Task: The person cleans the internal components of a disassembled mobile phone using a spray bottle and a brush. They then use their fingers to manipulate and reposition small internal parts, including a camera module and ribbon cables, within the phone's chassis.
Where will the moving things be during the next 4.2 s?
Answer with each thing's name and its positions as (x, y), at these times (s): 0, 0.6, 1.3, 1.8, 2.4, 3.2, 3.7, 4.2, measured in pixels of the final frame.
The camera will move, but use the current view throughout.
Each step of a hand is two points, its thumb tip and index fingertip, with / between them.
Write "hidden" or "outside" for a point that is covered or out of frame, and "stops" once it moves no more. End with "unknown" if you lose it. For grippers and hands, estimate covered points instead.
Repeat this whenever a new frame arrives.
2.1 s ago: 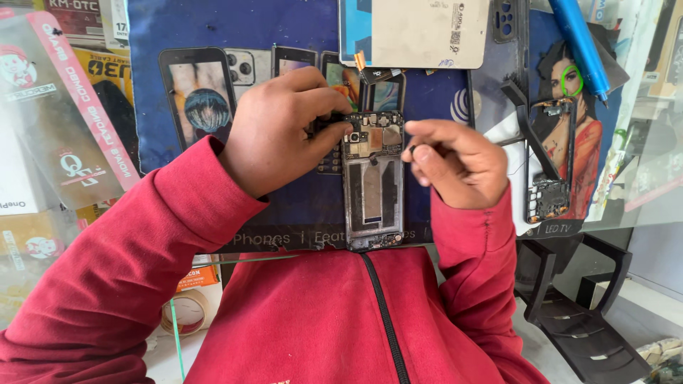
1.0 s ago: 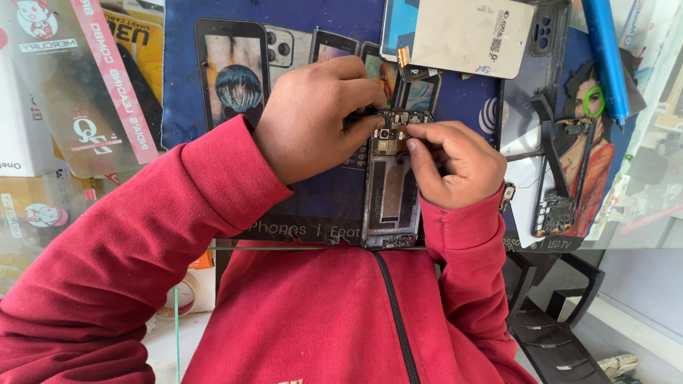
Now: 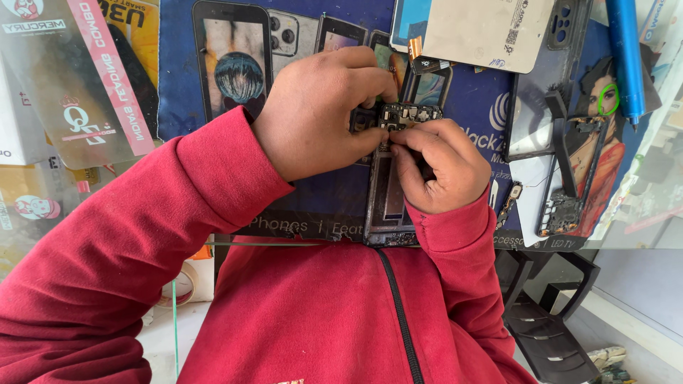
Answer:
tiny camera module: (390, 140) (398, 137) (407, 135) (406, 134) (407, 133) (405, 134) (398, 138) (399, 137)
right hand: (399, 145)/(398, 132) (407, 142)/(412, 130) (411, 140)/(421, 133) (417, 138)/(414, 128) (413, 140)/(418, 127) (408, 144)/(416, 129) (407, 153)/(405, 133) (410, 159)/(403, 133)

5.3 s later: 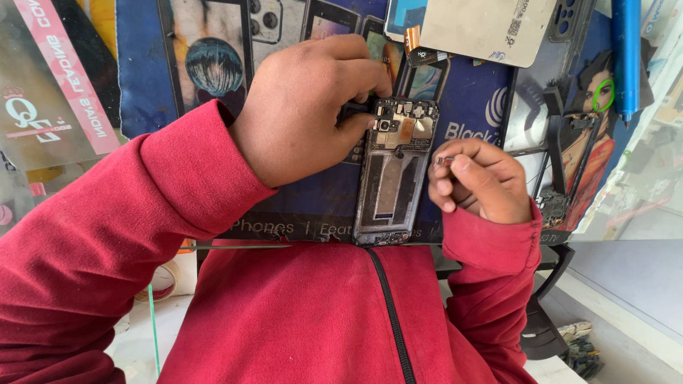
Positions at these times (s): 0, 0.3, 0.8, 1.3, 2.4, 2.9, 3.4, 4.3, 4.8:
disassembled phone chassis: (395, 172) (392, 170) (386, 171) (382, 171) (392, 173) (385, 172) (374, 176) (386, 169) (384, 168)
tiny camera module: (444, 161) (436, 161) (390, 133) (387, 134) stops
left hand: (362, 115)/(382, 90) (365, 118)/(380, 92) (358, 115)/(373, 90) (358, 114)/(370, 89) (365, 123)/(380, 94) (364, 119)/(381, 91) (362, 121)/(375, 93) (377, 120)/(374, 90) (372, 117)/(383, 89)
right hand: (464, 162)/(447, 160) (449, 161)/(431, 160) (393, 125)/(390, 111) (395, 140)/(391, 128) (424, 154)/(422, 140) (398, 164)/(404, 157) (386, 143)/(387, 132) (419, 136)/(422, 131) (440, 136)/(442, 133)

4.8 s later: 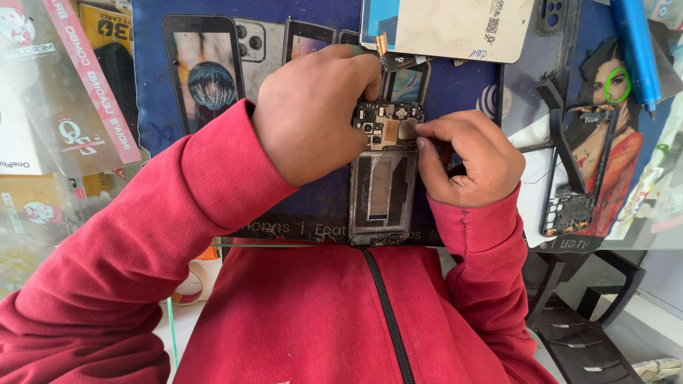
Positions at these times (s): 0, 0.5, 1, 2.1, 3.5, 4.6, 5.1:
clear phone case with black rim: (536, 70) (536, 70) (536, 70) (536, 70) (403, 173) (392, 184) (392, 183)
left hand: (358, 122)/(363, 94) (361, 130)/(370, 99) (357, 141)/(364, 108) (380, 139)/(382, 115) (383, 79)/(380, 86) (374, 133)/(395, 120) (372, 132)/(390, 121)
right hand: (428, 136)/(428, 133) (401, 148)/(399, 138) (415, 142)/(413, 133) outside (451, 252)/(428, 252) (350, 246)/(415, 211) (349, 246)/(410, 203)

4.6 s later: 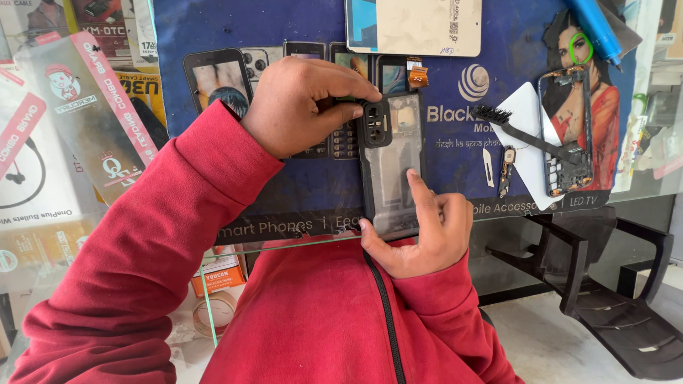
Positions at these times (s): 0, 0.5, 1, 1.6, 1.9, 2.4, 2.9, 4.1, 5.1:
clear phone case with black rim: (392, 166) (391, 165) (390, 163) (388, 160) (387, 158) (385, 153) (386, 155) (554, 90) (547, 73)
left hand: (361, 111)/(374, 95) (359, 111)/(371, 97) (357, 105)/(364, 95) (353, 103)/(354, 97) (356, 118)/(353, 99) (351, 112)/(350, 92) (349, 120)/(351, 91) (354, 139)/(373, 100) (355, 142)/(374, 105)
right hand: (364, 221)/(413, 173) (363, 221)/(406, 167) (364, 221)/(407, 165) (357, 210)/(386, 148) (354, 203)/(372, 143) (357, 205)/(364, 141) (356, 201)/(367, 143) (532, 145)/(562, 89) (638, 189)/(638, 177)

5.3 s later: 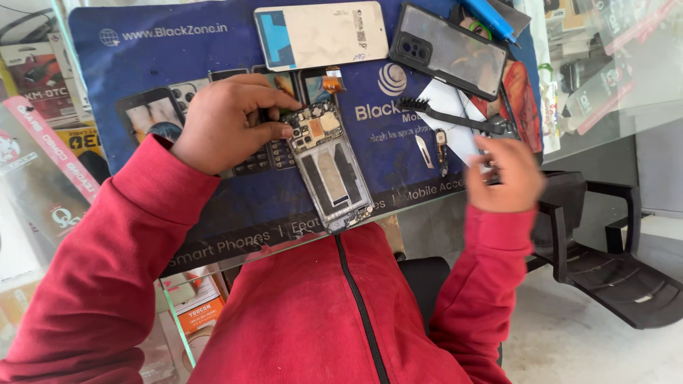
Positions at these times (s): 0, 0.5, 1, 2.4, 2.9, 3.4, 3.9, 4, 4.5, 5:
disassembled phone chassis: (328, 167) (326, 167) (327, 166) (308, 165) (292, 165) (295, 157) stops
black speaker module: (442, 151) (451, 142) (436, 155) (436, 155) (436, 156) (449, 148) (463, 151) (455, 154) (466, 169) (453, 155)
black cleaning brush: (450, 117) (450, 117) (448, 117) (441, 128) stops
small scalpel blade: (424, 151) (424, 151) (424, 151) (424, 151) (431, 145) (439, 138) (455, 142) (450, 141) (448, 145) (415, 157)
left hand: (289, 138)/(294, 106) (290, 129)/(292, 105) (286, 125)/(288, 107) (263, 129)/(259, 111) (257, 181)/(289, 96) (258, 191)/(250, 96) (258, 190)/(247, 98) stops
right hand: (475, 157)/(481, 140) (450, 143)/(452, 140) (486, 112)/(472, 102) (537, 134)/(530, 131) (435, 161)/(444, 143) (449, 152)/(448, 151) (448, 153)/(456, 149) (451, 153)/(457, 137) (440, 154)/(452, 164) (446, 163)/(439, 158)

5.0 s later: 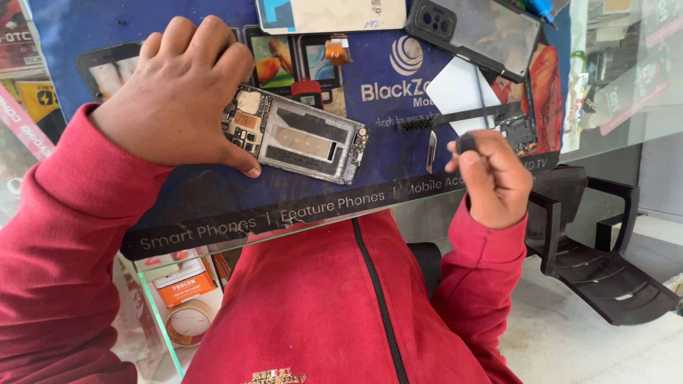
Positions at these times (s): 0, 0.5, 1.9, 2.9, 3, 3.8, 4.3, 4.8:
black speaker module: (467, 146) (368, 149) (381, 139) (363, 150) (361, 151) (355, 153) (368, 147) (389, 159)
left hand: (250, 175)/(240, 65) (255, 178)/(238, 70) (254, 181)/(242, 72) (252, 182)/(236, 72) (252, 182)/(235, 71) (250, 181)/(238, 73) (250, 178)/(253, 68) (247, 182)/(239, 74)
right hand: (463, 156)/(454, 150) (364, 156)/(378, 118) (385, 155)/(395, 170) (351, 182)/(371, 117) (349, 180)/(367, 120) (343, 182)/(342, 134) (355, 167)/(370, 160) (410, 156)/(408, 152)

